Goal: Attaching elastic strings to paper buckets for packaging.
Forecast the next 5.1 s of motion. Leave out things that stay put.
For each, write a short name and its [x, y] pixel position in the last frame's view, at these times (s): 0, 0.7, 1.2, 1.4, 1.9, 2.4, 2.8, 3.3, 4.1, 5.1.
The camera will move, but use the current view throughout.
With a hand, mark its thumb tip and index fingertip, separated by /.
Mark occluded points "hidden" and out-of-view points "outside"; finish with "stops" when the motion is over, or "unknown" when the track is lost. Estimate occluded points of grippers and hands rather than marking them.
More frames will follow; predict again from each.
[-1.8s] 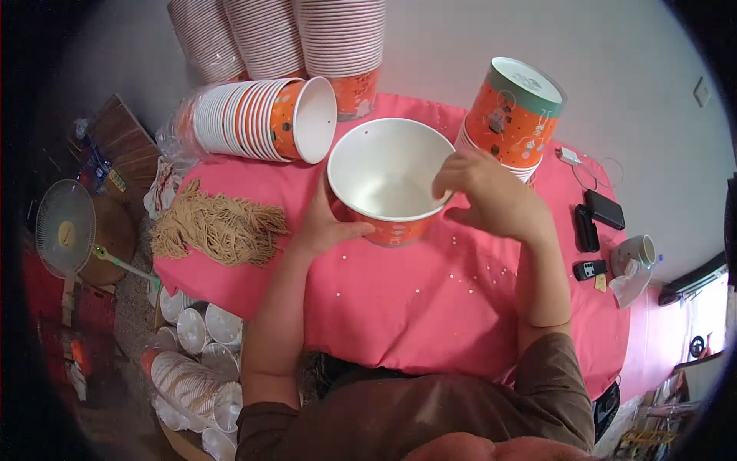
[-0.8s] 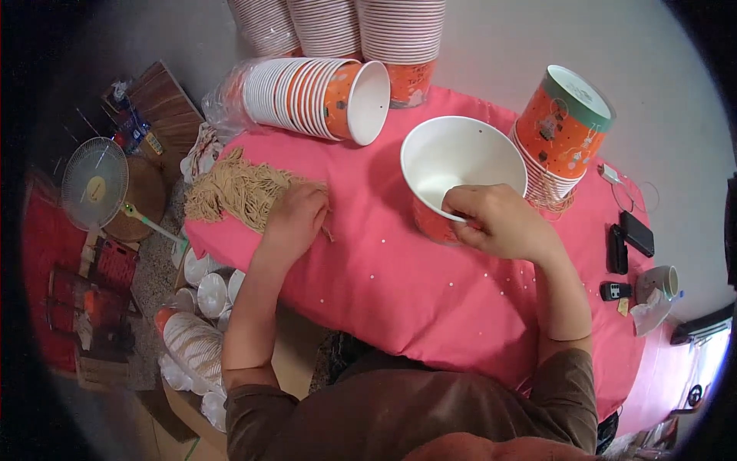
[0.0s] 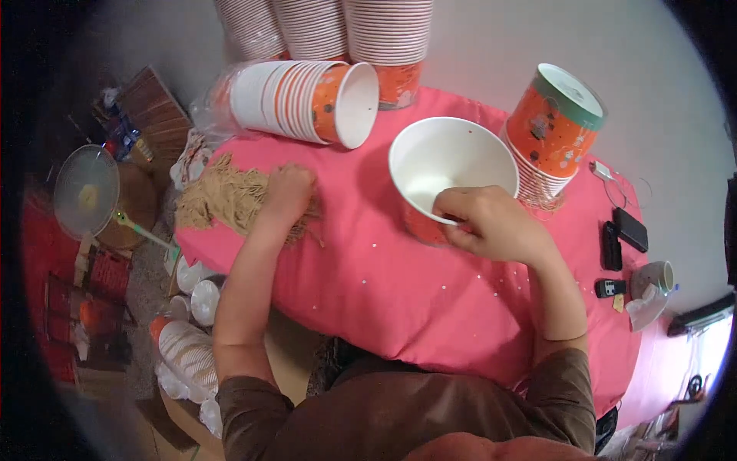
tan elastic string: hidden hidden [377, 241] [374, 240] [393, 239] [415, 236] [412, 239] [409, 238] [413, 233] [435, 215]
left hand: [311, 183]/[310, 183] [304, 177]/[302, 174] [430, 253]/[428, 251] [421, 235]/[426, 234] [412, 240]/[419, 236] [411, 240]/[410, 238] [415, 237]/[409, 241] [420, 232]/[412, 236] [425, 231]/[418, 230] [393, 275]/[409, 267]
right hand: [456, 226]/[453, 215] [451, 227]/[444, 217] [452, 227]/[442, 213] [454, 224]/[441, 202] [437, 248]/[436, 236] [451, 224]/[453, 213] [467, 209]/[468, 203] [464, 210]/[467, 204] [443, 212]/[442, 213] [604, 151]/[603, 138]

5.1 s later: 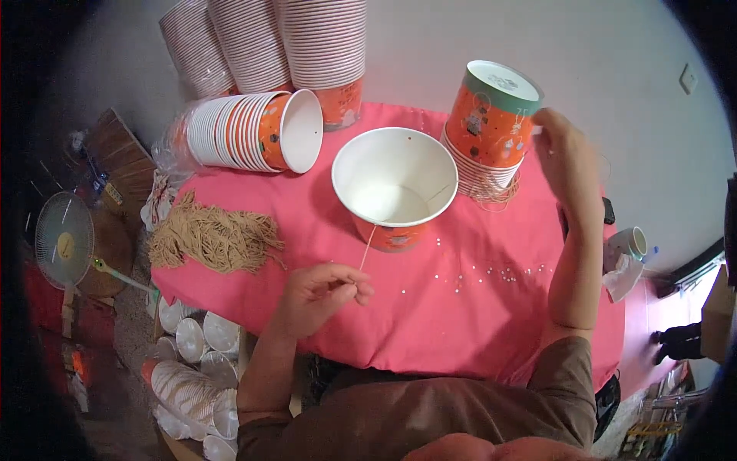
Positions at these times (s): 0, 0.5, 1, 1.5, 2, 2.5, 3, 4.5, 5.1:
orange paper bucket with white interior: [395, 188] [395, 186] [385, 184] [381, 188] stops
tan elastic string: [378, 225] [364, 229] [358, 236] [344, 251] [364, 221] [401, 239] [384, 226] [379, 276] [372, 275]
left hand: [349, 287]/[363, 277] [365, 266]/[372, 253] [365, 267]/[366, 261] [350, 303]/[350, 298] [335, 221]/[340, 211] [357, 224]/[360, 222] [351, 222]/[353, 219] [362, 230]/[359, 228] [342, 226]/[344, 227]
right hand: [542, 133]/[539, 120] [420, 228]/[425, 218] [400, 232]/[404, 224] [392, 226]/[398, 224] [395, 222]/[396, 216] [387, 197]/[387, 188] [393, 203]/[393, 193] [373, 223]/[382, 223] [360, 238]/[363, 225]

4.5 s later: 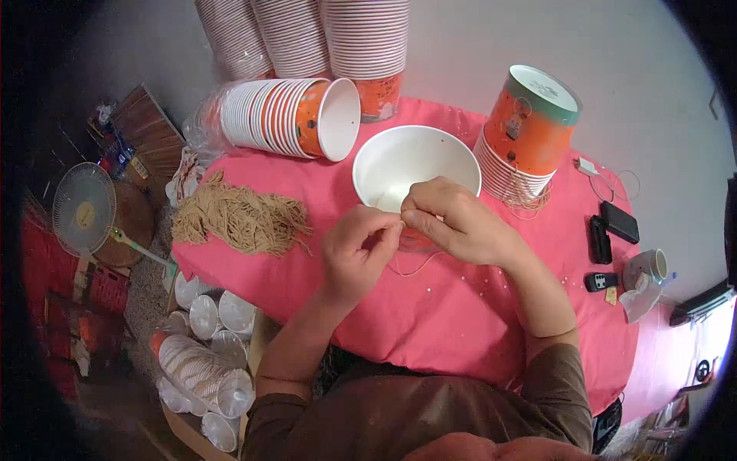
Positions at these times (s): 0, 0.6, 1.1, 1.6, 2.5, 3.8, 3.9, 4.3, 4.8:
tan elastic string: [408, 272] [401, 270] [402, 271] [403, 269] [404, 273] [411, 261] [411, 262] [414, 262] [422, 264]
left hand: [395, 224]/[393, 222] [375, 218]/[377, 219] [370, 214]/[375, 220] [378, 223]/[382, 223] [387, 223]/[389, 218] [393, 222]/[389, 217] [393, 223]/[388, 218] [395, 226]/[389, 220] [402, 228]/[398, 224]
right hand: [408, 218]/[416, 219] [393, 232]/[398, 219] [396, 232]/[395, 218] [400, 228]/[401, 219] [405, 227]/[406, 220] [426, 233]/[424, 213] [427, 232]/[426, 213] [425, 230]/[426, 212] [415, 231]/[415, 215]

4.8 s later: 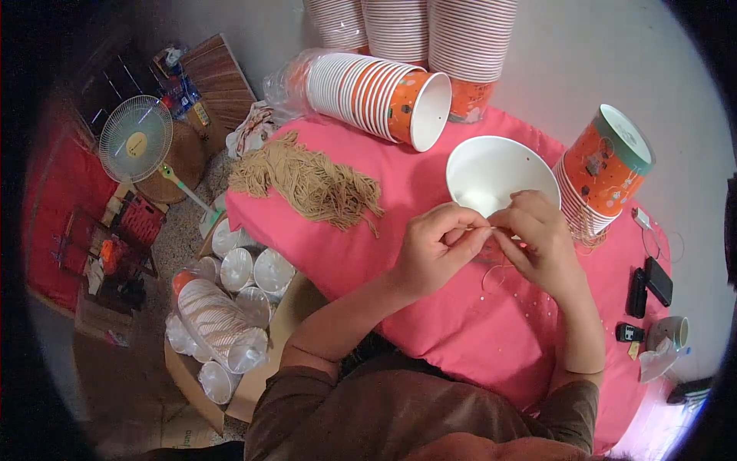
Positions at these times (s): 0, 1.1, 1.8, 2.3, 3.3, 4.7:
tan elastic string: [493, 270] [495, 264] [505, 261] [522, 230] [502, 217] [552, 203]
left hand: [482, 231]/[481, 227] [480, 234]/[480, 228] [496, 249]/[494, 241] [482, 236]/[482, 228] [436, 162]/[446, 155] [518, 292]/[534, 265]
right hand: [495, 237]/[500, 222] [518, 240]/[521, 227] [519, 257]/[523, 241] [561, 237]/[572, 230] [567, 268]/[567, 259] [594, 254]/[589, 232]

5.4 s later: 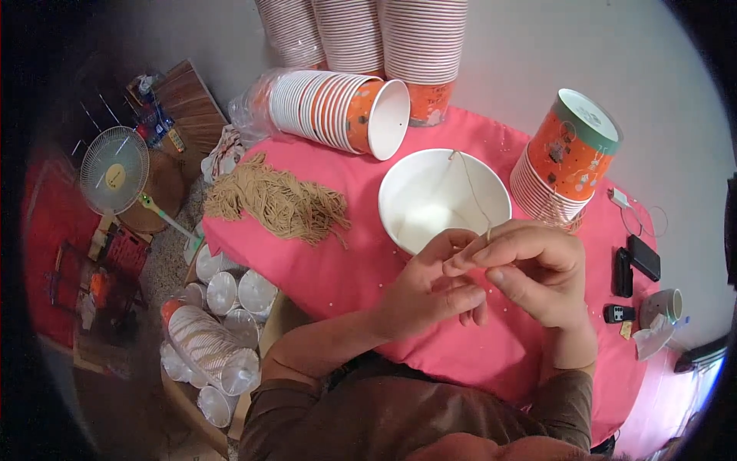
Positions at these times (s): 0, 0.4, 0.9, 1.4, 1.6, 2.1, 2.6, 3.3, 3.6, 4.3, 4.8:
orange paper bucket with white interior: [443, 207] [443, 207] [443, 207] [443, 207] [443, 207] [443, 207] [443, 207] [443, 207] [445, 211] [473, 222] [472, 225]
tan elastic string: [481, 210] [475, 216] [504, 202] [448, 217] [417, 208] [441, 218] [447, 216] [449, 217] [453, 214] [509, 214] [492, 225]
left hand: [480, 281]/[486, 247] [486, 301]/[495, 286] [461, 292]/[468, 293] [428, 286]/[429, 278] [440, 286]/[440, 278] [436, 286]/[436, 278] [435, 283]/[433, 276] [437, 287]/[434, 278] [429, 270]/[430, 250] [429, 280]/[436, 272] [428, 285]/[433, 275]
right hand: [492, 271]/[480, 259] [483, 272]/[471, 267] [533, 222]/[527, 213] [493, 231]/[485, 201] [460, 297]/[438, 257] [459, 283]/[453, 275] [458, 283]/[461, 275] [464, 285]/[465, 275] [479, 243]/[483, 235] [463, 266]/[464, 263] [457, 272]/[459, 269]

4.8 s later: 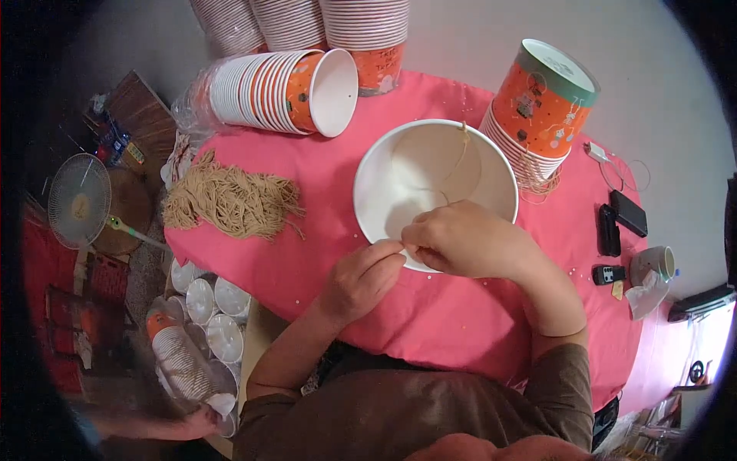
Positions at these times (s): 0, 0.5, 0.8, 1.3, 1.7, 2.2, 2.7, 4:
orange paper bucket with white interior: [435, 196] [443, 189] [441, 176] [441, 163] [441, 164] [436, 172] [434, 181] [434, 181]
tan elastic string: [458, 194] [453, 179] [450, 174] [459, 156] [431, 197] [391, 227] [425, 218] [413, 207]
left hand: [396, 267]/[399, 256] [393, 257]/[396, 247] [393, 238]/[391, 224] [404, 222]/[395, 210] [359, 212]/[352, 207] [357, 199]/[358, 185] [400, 224]/[408, 213] [392, 231]/[394, 222]
right hand: [425, 251]/[427, 247] [427, 253]/[422, 246] [436, 261]/[428, 241] [433, 229]/[427, 214] [427, 223]/[428, 216] [428, 219]/[416, 209] [430, 230]/[416, 217] [427, 214]/[437, 200]

